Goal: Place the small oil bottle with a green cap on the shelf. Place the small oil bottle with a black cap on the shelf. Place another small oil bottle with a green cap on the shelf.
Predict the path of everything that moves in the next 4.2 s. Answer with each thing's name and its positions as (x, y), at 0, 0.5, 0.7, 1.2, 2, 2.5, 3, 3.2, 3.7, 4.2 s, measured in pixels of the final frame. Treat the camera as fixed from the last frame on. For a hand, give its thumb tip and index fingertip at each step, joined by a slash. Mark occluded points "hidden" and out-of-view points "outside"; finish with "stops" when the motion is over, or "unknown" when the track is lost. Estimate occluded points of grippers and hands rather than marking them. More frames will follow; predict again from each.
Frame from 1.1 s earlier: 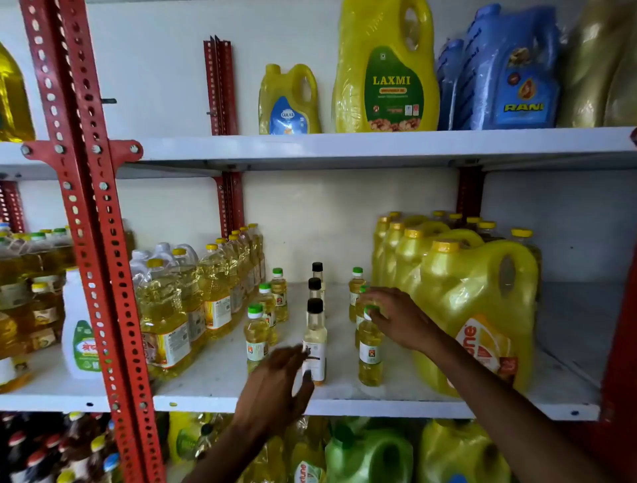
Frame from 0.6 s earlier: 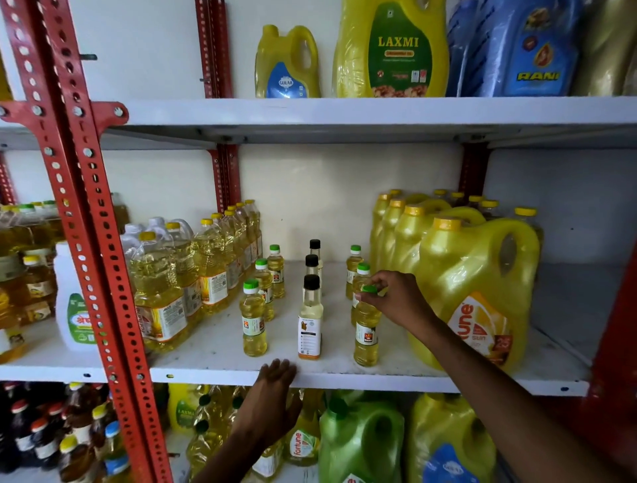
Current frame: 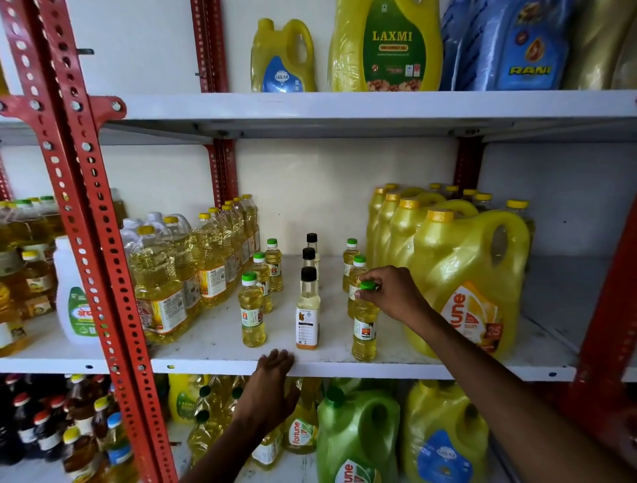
small oil bottle with green cap: (365, 323) (364, 323) (350, 314) stops
small oil bottle with green cap: (252, 312) (252, 312) (252, 312) (252, 312) (252, 312) (252, 312) (248, 312) (246, 311) (243, 320) (241, 322)
left hand: (300, 381)/(294, 346) (296, 381)/(290, 344) (290, 381)/(283, 344) (284, 380)/(282, 342) (282, 384)/(282, 346) (264, 383)/(258, 342) (230, 377)/(224, 342) (230, 377)/(224, 343) (228, 381)/(224, 345) (231, 382)/(224, 344)
right hand: (356, 294)/(360, 278) (351, 298)/(361, 277) (335, 278)/(338, 254) (296, 282)/(300, 271) (295, 288)/(296, 278) (283, 282)/(294, 259) (243, 282)/(238, 274) (231, 284)/(239, 276) (230, 293)/(235, 280) (229, 295)/(232, 281)

